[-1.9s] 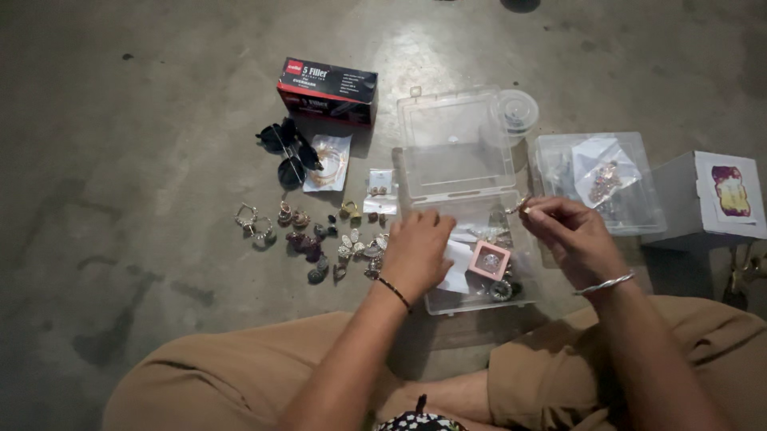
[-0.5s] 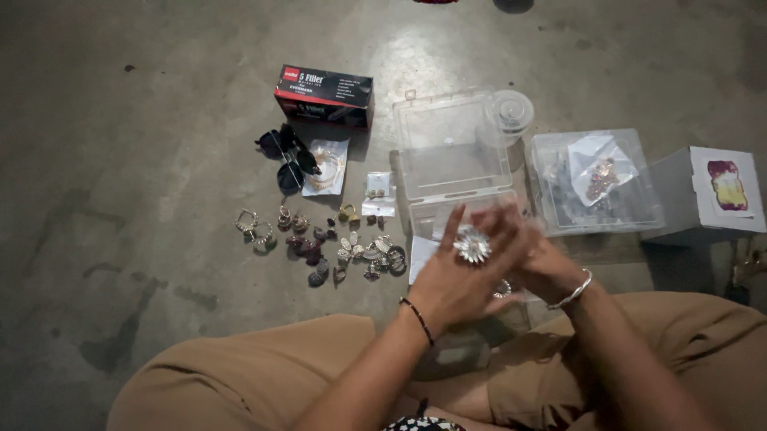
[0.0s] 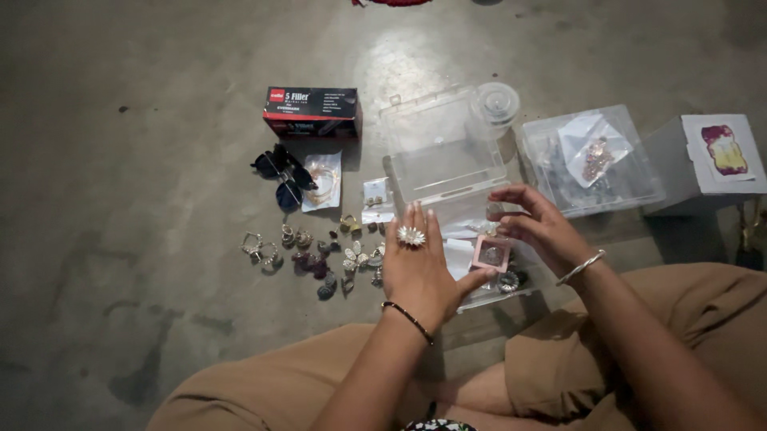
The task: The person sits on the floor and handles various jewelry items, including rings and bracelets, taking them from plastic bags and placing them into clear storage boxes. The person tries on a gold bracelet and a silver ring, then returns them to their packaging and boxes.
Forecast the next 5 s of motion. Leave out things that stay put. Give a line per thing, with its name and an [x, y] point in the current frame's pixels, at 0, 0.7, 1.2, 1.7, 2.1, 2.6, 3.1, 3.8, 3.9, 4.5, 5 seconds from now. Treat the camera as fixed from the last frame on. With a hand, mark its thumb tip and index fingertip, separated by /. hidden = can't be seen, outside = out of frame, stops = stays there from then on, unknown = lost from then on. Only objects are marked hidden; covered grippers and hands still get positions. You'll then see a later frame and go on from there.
silver flower ring: [411, 236] [429, 223] [432, 216] [414, 234] [409, 219] [442, 235] [455, 246] [471, 257] [464, 257] [472, 247] [475, 246]
left hand: [496, 276]/[426, 209] [505, 230]/[464, 162] [506, 232]/[457, 160] [496, 262]/[433, 225] [481, 248]/[440, 182] [529, 256]/[482, 180] [426, 189]/[497, 170] [481, 273]/[513, 241] [471, 282]/[506, 243] [497, 261]/[518, 223] [488, 299]/[515, 259]
right hand: [508, 222]/[498, 196] [509, 223]/[497, 203] [504, 229]/[494, 208] [507, 230]/[495, 209] [507, 231]/[495, 210] [496, 256]/[468, 204] [490, 255]/[474, 231] [490, 236]/[463, 213] [481, 252]/[457, 224] [475, 255]/[468, 241] [481, 248]/[477, 235]

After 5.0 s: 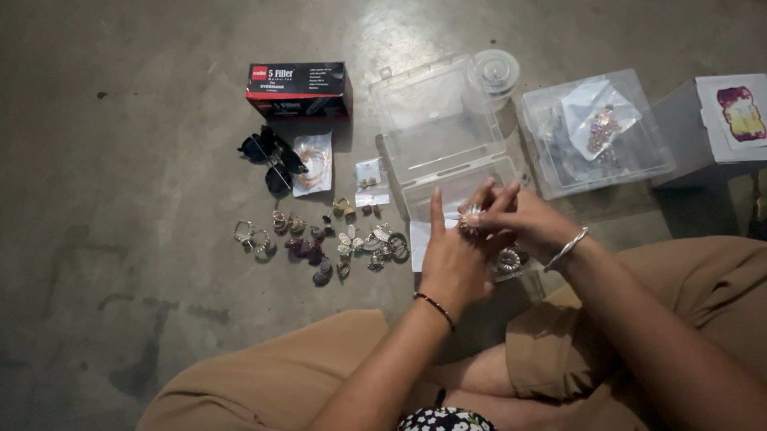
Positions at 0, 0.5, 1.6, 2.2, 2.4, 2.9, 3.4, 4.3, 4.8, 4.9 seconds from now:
silver flower ring: [472, 219] [481, 226] [494, 219] [481, 216] [478, 211] [486, 211] [494, 193] [493, 195] [491, 211] [489, 213]
small plastic pouch with white backing: [422, 244] [422, 244] [422, 244] [422, 244] [422, 244] [422, 244] [434, 235] [456, 219] stops
left hand: [486, 274]/[515, 231] [530, 317]/[519, 234] [525, 320]/[518, 230] [511, 303]/[507, 247] [516, 300]/[500, 243] [542, 323]/[502, 256] [493, 272]/[493, 236] [462, 252]/[446, 189] [476, 247]/[451, 194] [480, 247]/[452, 195]
right hand: [478, 221]/[474, 207] [483, 220]/[473, 216] [499, 215]/[490, 215] [493, 225]/[486, 207] [493, 218]/[490, 201] [499, 215]/[488, 214] [495, 200]/[476, 188] [496, 199]/[490, 184] [491, 198]/[479, 203] [488, 200]/[478, 205]

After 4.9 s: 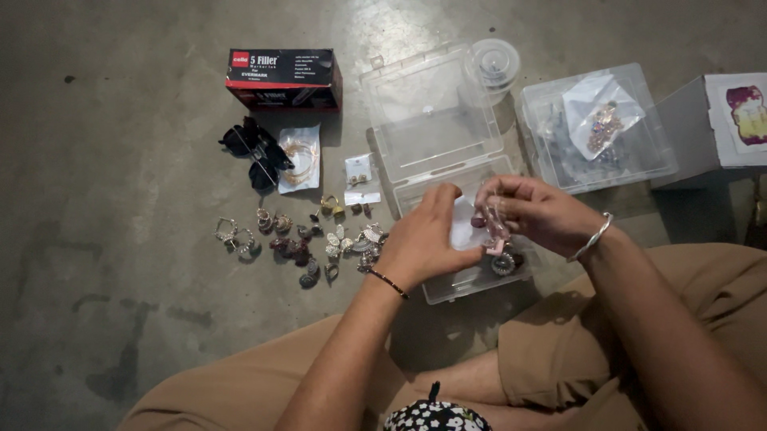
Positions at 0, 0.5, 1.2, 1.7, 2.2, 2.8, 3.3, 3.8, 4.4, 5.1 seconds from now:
silver flower ring: [493, 215] [476, 208] [472, 243] [468, 235] [465, 227] [455, 219] [278, 268] [260, 270] [240, 282] [240, 282]
small plastic pouch with white backing: [464, 225] [463, 229] [471, 261] [459, 252] [460, 228] [458, 218] [280, 258] [261, 270] [236, 277] [236, 277]
pink ring box with window lid: [494, 243] [494, 243] [494, 243] [494, 243] [494, 243] [494, 243] [494, 243] [494, 243] [494, 243] [472, 229]
round silver filigree ring: [487, 239] [487, 239] [487, 239] [487, 239] [487, 239] [487, 239] [487, 239] [487, 239] [480, 236] [471, 232]
left hand: [483, 251]/[454, 196] [488, 237]/[461, 209] [479, 201]/[495, 228] [474, 202]/[458, 194] [472, 207]/[469, 200] [447, 196]/[440, 203] [257, 248]/[258, 255] [241, 262]/[248, 264] [347, 279]/[333, 250] [451, 235]/[438, 216]
right hand: [492, 202]/[480, 207] [495, 208]/[488, 202] [494, 221]/[498, 222] [492, 219]/[470, 184] [489, 201]/[488, 155] [482, 205]/[478, 186] [294, 258]/[296, 235] [270, 265]/[268, 247] [450, 239]/[449, 215] [471, 256]/[471, 206]

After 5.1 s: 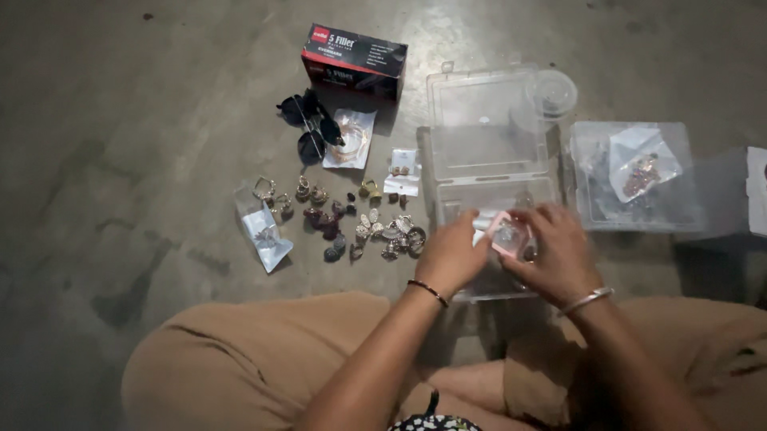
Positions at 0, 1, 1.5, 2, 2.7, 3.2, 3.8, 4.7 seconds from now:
pink ring box with window lid: [507, 235] [489, 233] [492, 241] [494, 215] [483, 231] [488, 239] [487, 236] [488, 245]
round silver filigree ring: [507, 236] [492, 232] hidden hidden [481, 231] [485, 241] [486, 236] hidden
left hand: [488, 234]/[476, 216] [475, 204]/[492, 204] [469, 199]/[499, 222] [475, 192]/[496, 201] [449, 200]/[489, 211] [471, 202]/[505, 223] [453, 196]/[495, 221] [456, 206]/[494, 230]
right hand: [504, 258]/[514, 211] [488, 259]/[495, 203] [484, 265]/[492, 219] [487, 263]/[512, 202] [487, 260]/[485, 220] [482, 267]/[489, 215] [487, 257]/[492, 220] [509, 231]/[511, 220]

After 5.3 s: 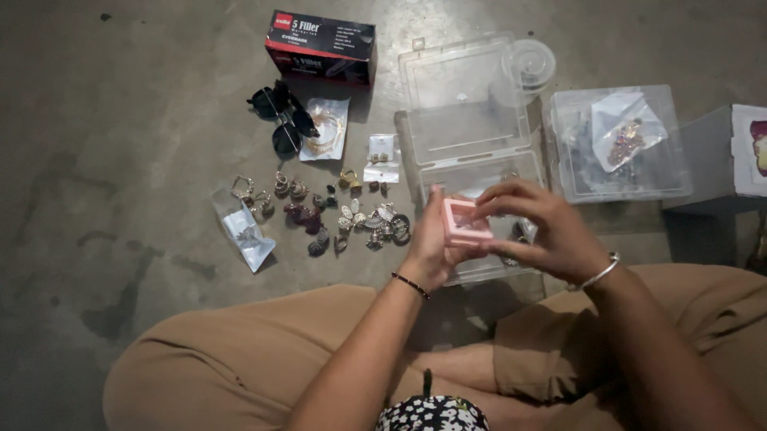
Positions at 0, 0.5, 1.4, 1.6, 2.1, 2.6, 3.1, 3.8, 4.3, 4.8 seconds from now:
pink ring box with window lid: [466, 223] [473, 211] [459, 210] [450, 216] [441, 201] stops
round silver filigree ring: hidden hidden hidden hidden [493, 196] [521, 171] [507, 182] [484, 212] [449, 217] [423, 212]
left hand: [433, 184]/[475, 203] [475, 195]/[468, 195] [447, 207]/[450, 193] [441, 206]/[444, 189] [441, 209]/[443, 171] [526, 262]/[544, 207] [524, 267]/[554, 210] [529, 284]/[570, 225] [488, 261]/[528, 189] [482, 241]/[457, 165]
right hand: [489, 247]/[483, 217] [498, 199]/[494, 185] [483, 226]/[482, 219] [490, 219]/[493, 213] [497, 201]/[502, 201] [531, 186]/[532, 154] [519, 191]/[505, 171] [500, 210]/[489, 187] [499, 214]/[466, 182] [487, 196]/[469, 182]

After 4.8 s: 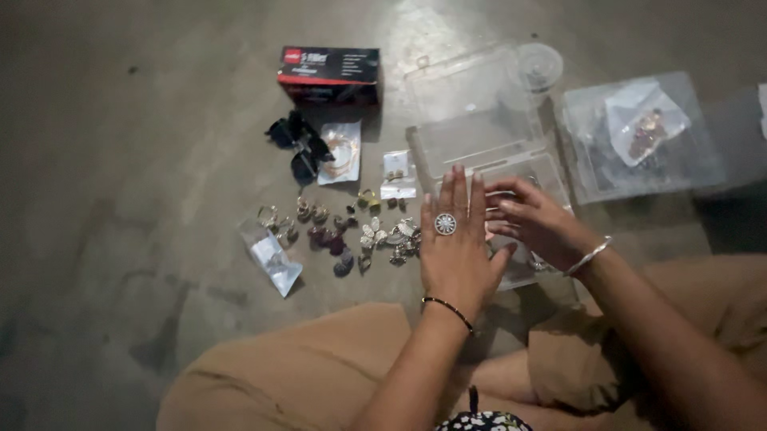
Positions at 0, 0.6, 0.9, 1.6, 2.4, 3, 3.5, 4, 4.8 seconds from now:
round silver filigree ring: [445, 224] [464, 232] [463, 233] [479, 233] [482, 234] [489, 233] [487, 232] [485, 221] [489, 223]
left hand: [506, 248]/[474, 176] [508, 256]/[505, 186] [507, 262]/[503, 191] [521, 241]/[526, 177] [526, 250]/[512, 194] [527, 226]/[543, 176] [526, 226]/[539, 178] [530, 233]/[534, 175] [534, 235]/[526, 175]
right hand: [507, 204]/[487, 190] [475, 235]/[464, 228] [472, 234]/[459, 225] [506, 210]/[475, 208] [503, 211]/[476, 213] [521, 217]/[501, 205] [520, 213]/[501, 202] [520, 209]/[496, 194] [510, 209]/[490, 201]

